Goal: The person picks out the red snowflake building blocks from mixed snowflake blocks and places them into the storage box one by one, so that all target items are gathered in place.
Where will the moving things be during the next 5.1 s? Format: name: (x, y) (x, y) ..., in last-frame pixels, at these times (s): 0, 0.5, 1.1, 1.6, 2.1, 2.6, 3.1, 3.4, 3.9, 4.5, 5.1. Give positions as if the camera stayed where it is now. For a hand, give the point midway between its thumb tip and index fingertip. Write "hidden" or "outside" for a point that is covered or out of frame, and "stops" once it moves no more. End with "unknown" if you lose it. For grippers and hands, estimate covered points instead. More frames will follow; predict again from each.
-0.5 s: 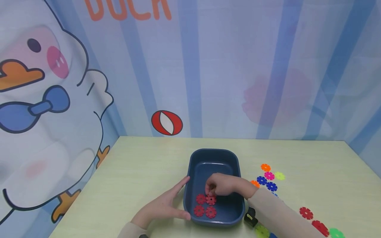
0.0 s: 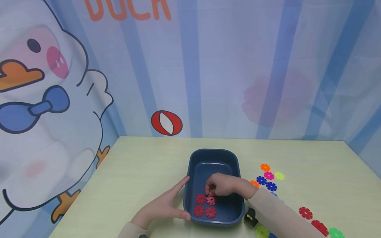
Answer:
red snowflake block: (277, 218) (277, 218) (277, 218) (277, 218) (277, 218) (277, 218) (278, 218) (277, 216) (277, 215) (277, 215) (270, 204)
right hand: (208, 189) (214, 180) (245, 184) (259, 197) (263, 205) (267, 208) (267, 209) (267, 210) (266, 208) (266, 207) (261, 196)

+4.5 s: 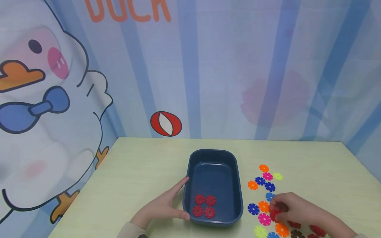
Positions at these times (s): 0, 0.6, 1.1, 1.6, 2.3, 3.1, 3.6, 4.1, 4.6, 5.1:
red snowflake block: (276, 215) (269, 203) (248, 193) (223, 187) (209, 183) (203, 186) (203, 187) stops
right hand: (264, 208) (260, 196) (242, 187) (219, 181) (205, 178) (201, 180) (202, 181) (202, 181) (202, 175) (222, 176)

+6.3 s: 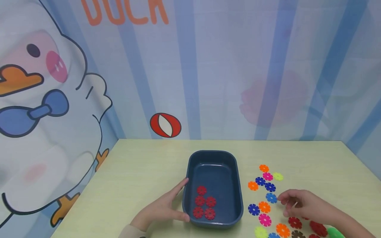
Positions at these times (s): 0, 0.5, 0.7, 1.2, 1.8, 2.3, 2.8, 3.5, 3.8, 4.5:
red snowflake block: (295, 223) (295, 223) (293, 222) (293, 220) (293, 219) (290, 216) (273, 199) (237, 180) (227, 179) (214, 183)
right hand: (272, 200) (277, 209) (277, 210) (277, 212) (277, 209) (276, 205) (261, 191) (230, 173) (220, 172) (208, 176)

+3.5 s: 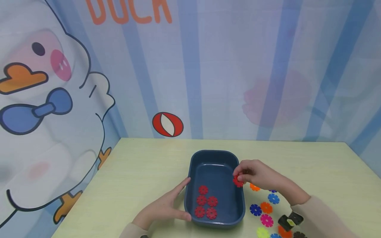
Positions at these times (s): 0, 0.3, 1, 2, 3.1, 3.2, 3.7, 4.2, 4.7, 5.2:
red snowflake block: (239, 180) (229, 178) (216, 183) (214, 189) stops
right hand: (232, 173) (222, 172) (210, 176) (211, 181) (209, 181) (209, 179) (225, 175) (254, 183) (280, 193) (288, 198)

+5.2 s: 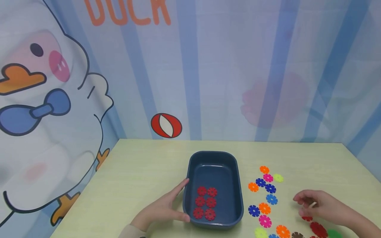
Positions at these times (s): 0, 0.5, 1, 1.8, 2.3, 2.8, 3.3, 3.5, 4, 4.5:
red snowflake block: (306, 216) (306, 216) (305, 214) (305, 212) (297, 205) (277, 194) (251, 195) (242, 197) (227, 201) (222, 203)
right hand: (286, 199) (289, 204) (291, 205) (292, 205) (286, 198) (268, 188) (244, 188) (237, 189) (222, 193) (218, 195)

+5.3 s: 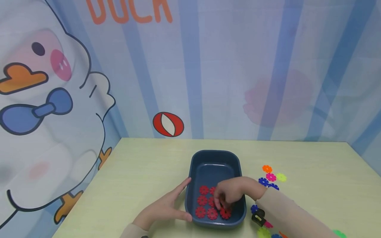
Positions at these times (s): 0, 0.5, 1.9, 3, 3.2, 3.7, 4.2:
right hand: (222, 200) (223, 201) (257, 183) (301, 208) (302, 212) (304, 217) (304, 217)

